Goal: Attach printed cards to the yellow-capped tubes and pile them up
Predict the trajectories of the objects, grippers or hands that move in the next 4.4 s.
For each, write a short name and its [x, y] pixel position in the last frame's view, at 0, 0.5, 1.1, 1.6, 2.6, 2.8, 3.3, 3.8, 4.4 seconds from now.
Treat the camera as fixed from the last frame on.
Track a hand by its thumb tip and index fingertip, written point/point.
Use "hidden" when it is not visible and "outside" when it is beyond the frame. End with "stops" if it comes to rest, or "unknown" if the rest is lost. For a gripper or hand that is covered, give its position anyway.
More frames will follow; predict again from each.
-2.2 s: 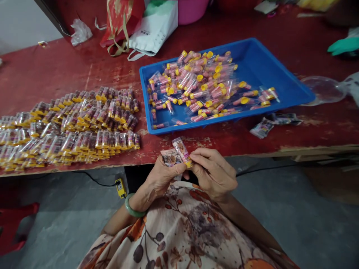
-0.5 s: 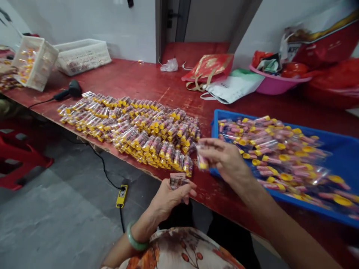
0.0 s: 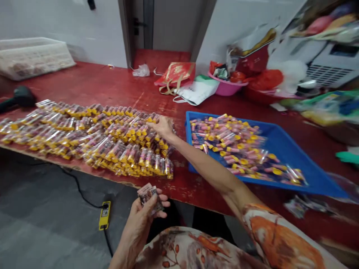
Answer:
stack of printed cards: [149, 197] [184, 186] [201, 186] [199, 182] [201, 189] [202, 189] [203, 187] [203, 188] [214, 200]
yellow-capped pink tube: hidden hidden [231, 211] [251, 207] [248, 213] [250, 216] [236, 212] [224, 200] [231, 204]
left hand: [160, 194]/[162, 190] [200, 187]/[190, 186] [217, 188]/[205, 187] [212, 181]/[199, 179] [210, 183]/[202, 184] [210, 183]/[203, 184] [219, 187]/[209, 186] [225, 195]/[213, 189] [241, 214]/[227, 206]
right hand: [156, 116]/[157, 125] [221, 149]/[216, 148] [213, 195]/[218, 204] [257, 206]/[250, 200] [246, 218]/[256, 213] [248, 221]/[261, 214] [231, 220]/[242, 219] [227, 221]/[232, 214] [231, 215]/[241, 197]

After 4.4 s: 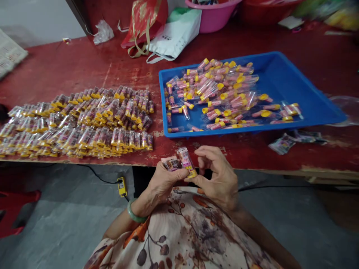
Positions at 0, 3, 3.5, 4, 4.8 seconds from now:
stack of printed cards: [171, 163] [126, 160] [144, 164] [135, 168] [145, 168]
yellow-capped pink tube: hidden hidden hidden [167, 179] [178, 178]
left hand: [190, 169]/[186, 164] [134, 156]/[138, 153] [155, 168]/[154, 161] [145, 169]/[147, 160] [157, 164]/[157, 160]
right hand: [189, 171]/[196, 154] [188, 110]/[188, 102] unknown

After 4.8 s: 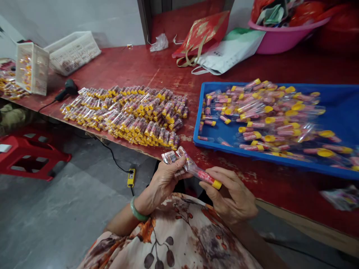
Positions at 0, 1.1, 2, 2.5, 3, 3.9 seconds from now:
stack of printed cards: [173, 158] [180, 163] [171, 162] [147, 125] [125, 88] [176, 148]
yellow-capped pink tube: [204, 176] [195, 165] [183, 163] hidden hidden hidden
left hand: [186, 157]/[185, 155] [199, 174]/[196, 168] [184, 167]/[188, 169] unknown
right hand: [205, 182]/[211, 173] [196, 180]/[204, 164] [194, 178]/[189, 170] [204, 177]/[198, 172] [233, 127]/[229, 131] [202, 158]/[203, 168]

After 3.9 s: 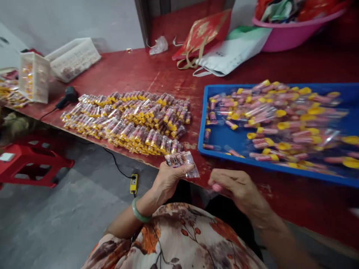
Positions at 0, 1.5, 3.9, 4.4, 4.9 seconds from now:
stack of printed cards: [181, 162] [179, 168] [168, 185] [175, 188] [174, 181]
yellow-capped pink tube: [217, 187] [214, 194] [178, 184] [192, 192] [189, 184]
left hand: [196, 166]/[189, 159] [190, 164]/[187, 162] [186, 200]/[187, 176] [195, 204]/[192, 190] [192, 196]/[189, 182]
right hand: [212, 175]/[213, 186] [216, 199]/[217, 192] unknown

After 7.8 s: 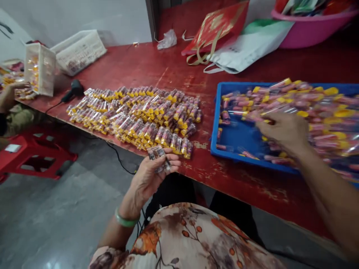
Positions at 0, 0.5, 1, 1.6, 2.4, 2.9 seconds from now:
stack of printed cards: [159, 157] [193, 164] [187, 170] [191, 168] [189, 170] [185, 167]
yellow-capped pink tube: [260, 119] [225, 198] [214, 196] [235, 196] [229, 198] [211, 191]
left hand: [168, 157]/[171, 152] [210, 172]/[201, 164] [205, 178]/[198, 169] [207, 172]/[197, 165] [206, 174]/[198, 173] [200, 172]/[197, 167]
right hand: [255, 119]/[260, 123] [217, 184]/[217, 189] [208, 182]/[209, 189] [238, 200]/[235, 192] [226, 200]/[235, 195] [220, 206]/[215, 188]

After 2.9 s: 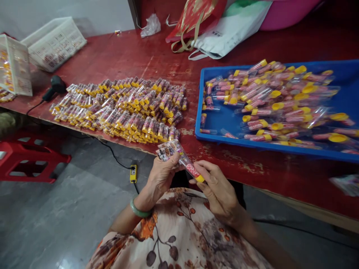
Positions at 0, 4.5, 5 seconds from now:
right hand: [199, 181]/[193, 165] [341, 250]/[352, 254] unknown

